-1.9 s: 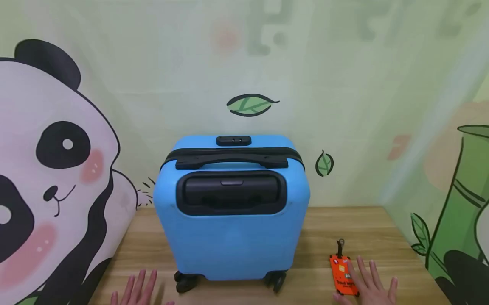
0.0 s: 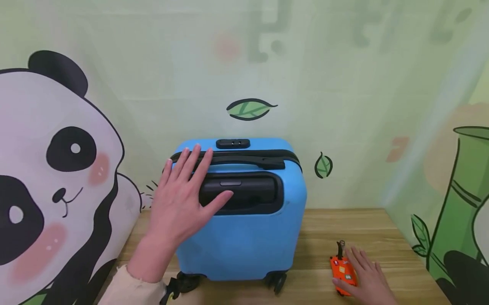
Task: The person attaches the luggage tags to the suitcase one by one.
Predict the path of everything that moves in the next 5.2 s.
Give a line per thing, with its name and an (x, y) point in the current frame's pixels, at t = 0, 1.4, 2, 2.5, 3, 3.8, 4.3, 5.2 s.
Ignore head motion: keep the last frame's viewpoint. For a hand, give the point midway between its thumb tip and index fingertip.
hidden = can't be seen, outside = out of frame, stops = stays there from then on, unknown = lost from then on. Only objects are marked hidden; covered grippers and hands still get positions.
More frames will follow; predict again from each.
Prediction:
orange luggage tag with black strap: (344, 274) (342, 274) (337, 275) (343, 263) (349, 245) (326, 219) (290, 215) (276, 225)
right hand: (329, 255) (329, 264) (326, 267) (331, 254) (333, 236) (312, 212) (281, 209) (265, 210)

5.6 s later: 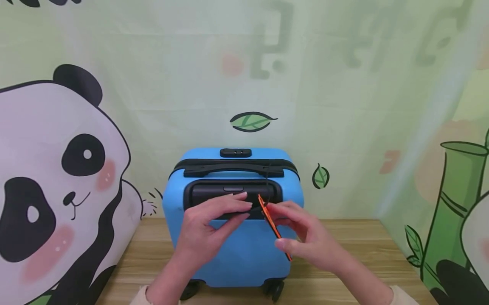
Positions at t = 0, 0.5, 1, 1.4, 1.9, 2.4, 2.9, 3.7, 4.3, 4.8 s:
orange luggage tag with black strap: (274, 227) (262, 228) (257, 226) (258, 224) (262, 222) (258, 223) (253, 224) (246, 224) (241, 218) (237, 216)
left hand: (246, 206) (241, 200) (240, 197) (242, 199) (251, 206) (249, 204) (247, 200) (245, 205) (239, 203) (237, 200)
right hand: (264, 216) (257, 215) (257, 203) (263, 193) (261, 193) (258, 193) (253, 193) (249, 191) (247, 184) (241, 164)

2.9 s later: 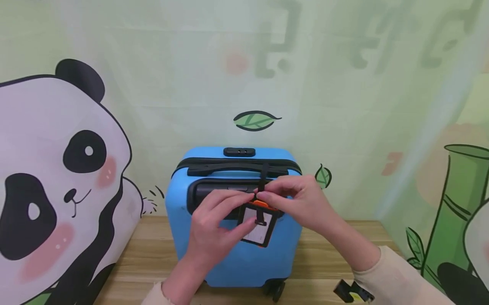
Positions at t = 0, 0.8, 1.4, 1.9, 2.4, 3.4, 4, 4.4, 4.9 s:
orange luggage tag with black strap: (258, 225) (251, 224) (245, 219) (241, 216) (234, 216) (232, 209) (234, 209) (236, 210) (236, 213)
left hand: (252, 201) (250, 206) (244, 203) (241, 200) (236, 198) (234, 188) (235, 184) stops
right hand: (258, 193) (254, 191) (252, 184) (246, 163) (240, 167) stops

